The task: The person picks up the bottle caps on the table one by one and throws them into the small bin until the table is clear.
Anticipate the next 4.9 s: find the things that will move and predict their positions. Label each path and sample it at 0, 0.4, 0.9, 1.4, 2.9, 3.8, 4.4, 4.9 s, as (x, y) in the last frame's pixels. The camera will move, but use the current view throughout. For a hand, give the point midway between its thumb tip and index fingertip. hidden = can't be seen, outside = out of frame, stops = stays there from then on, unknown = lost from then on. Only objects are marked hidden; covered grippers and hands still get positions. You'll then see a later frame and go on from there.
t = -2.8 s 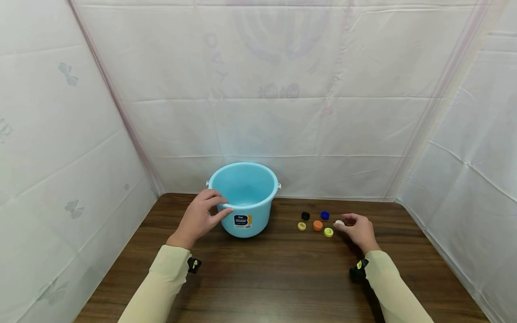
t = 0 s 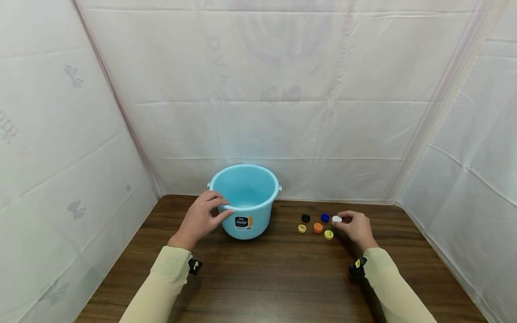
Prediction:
white bottle cap: (337, 219) (334, 216) (328, 213) (321, 209) (296, 194) (279, 185) (271, 183) (266, 182)
right hand: (330, 220) (327, 218) (321, 214) (312, 211) (288, 196) (270, 186) (263, 184) (258, 184)

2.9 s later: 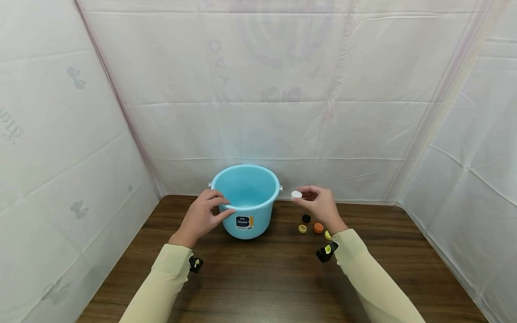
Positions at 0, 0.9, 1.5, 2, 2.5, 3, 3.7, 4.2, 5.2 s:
white bottle cap: (296, 194) (279, 186) (272, 183) (266, 182) (263, 183) (261, 200) hidden hidden hidden
right hand: (288, 196) (270, 186) (263, 184) (258, 184) (255, 184) (255, 184) (260, 183) (267, 185) (286, 195)

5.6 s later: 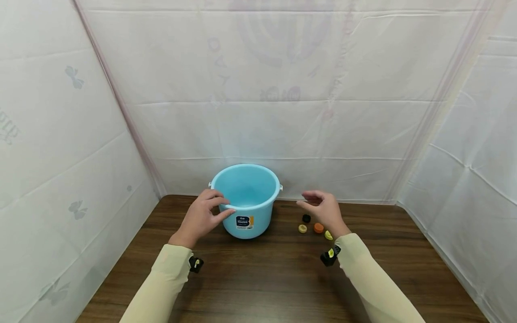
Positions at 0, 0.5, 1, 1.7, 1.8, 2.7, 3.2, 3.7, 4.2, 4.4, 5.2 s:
yellow bottle cap: (329, 235) (329, 235) (329, 235) (329, 235) (329, 235) (329, 234) (329, 234) (329, 235) (328, 231) (328, 231) (322, 224)
right hand: (293, 199) (301, 207) (308, 216) (318, 231) (319, 232) (323, 237) (323, 237) (323, 237) (322, 234) (322, 233) (315, 225)

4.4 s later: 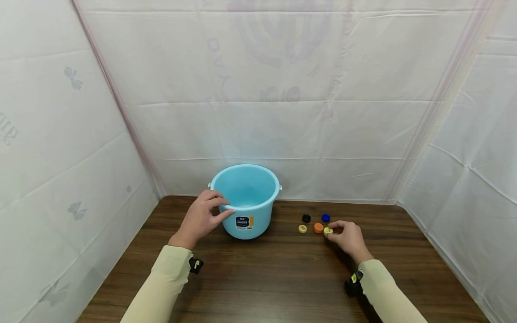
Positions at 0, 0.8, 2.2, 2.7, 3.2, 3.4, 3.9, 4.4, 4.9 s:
yellow bottle cap: (328, 231) (321, 224) (310, 208) (305, 202) (296, 194) (294, 192) (285, 188) (275, 184) (266, 182)
right hand: (321, 233) (315, 225) (302, 210) (297, 204) (287, 197) (285, 195) (276, 190) (266, 186) (258, 183)

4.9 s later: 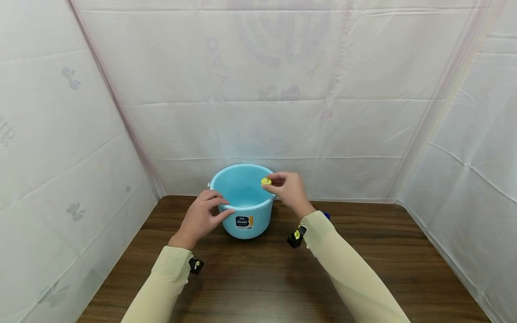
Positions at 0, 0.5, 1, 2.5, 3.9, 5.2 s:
right hand: (258, 183) (253, 181) (252, 181) (262, 179) (300, 192) (319, 212)

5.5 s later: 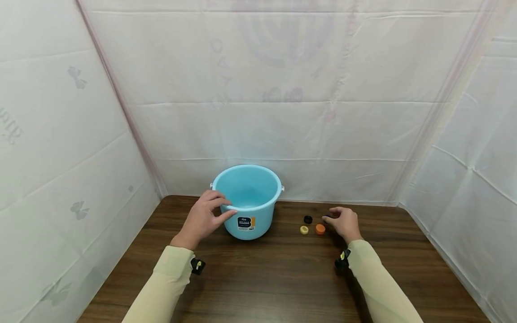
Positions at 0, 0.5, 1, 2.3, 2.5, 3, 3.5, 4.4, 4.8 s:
blue bottle cap: (327, 222) (328, 217) (328, 218) (329, 218) (328, 217) (329, 215) (327, 214) (319, 211) (317, 209)
right hand: (320, 215) (321, 217) (320, 219) (321, 219) (321, 219) (321, 217) (319, 216) (311, 211) (308, 210)

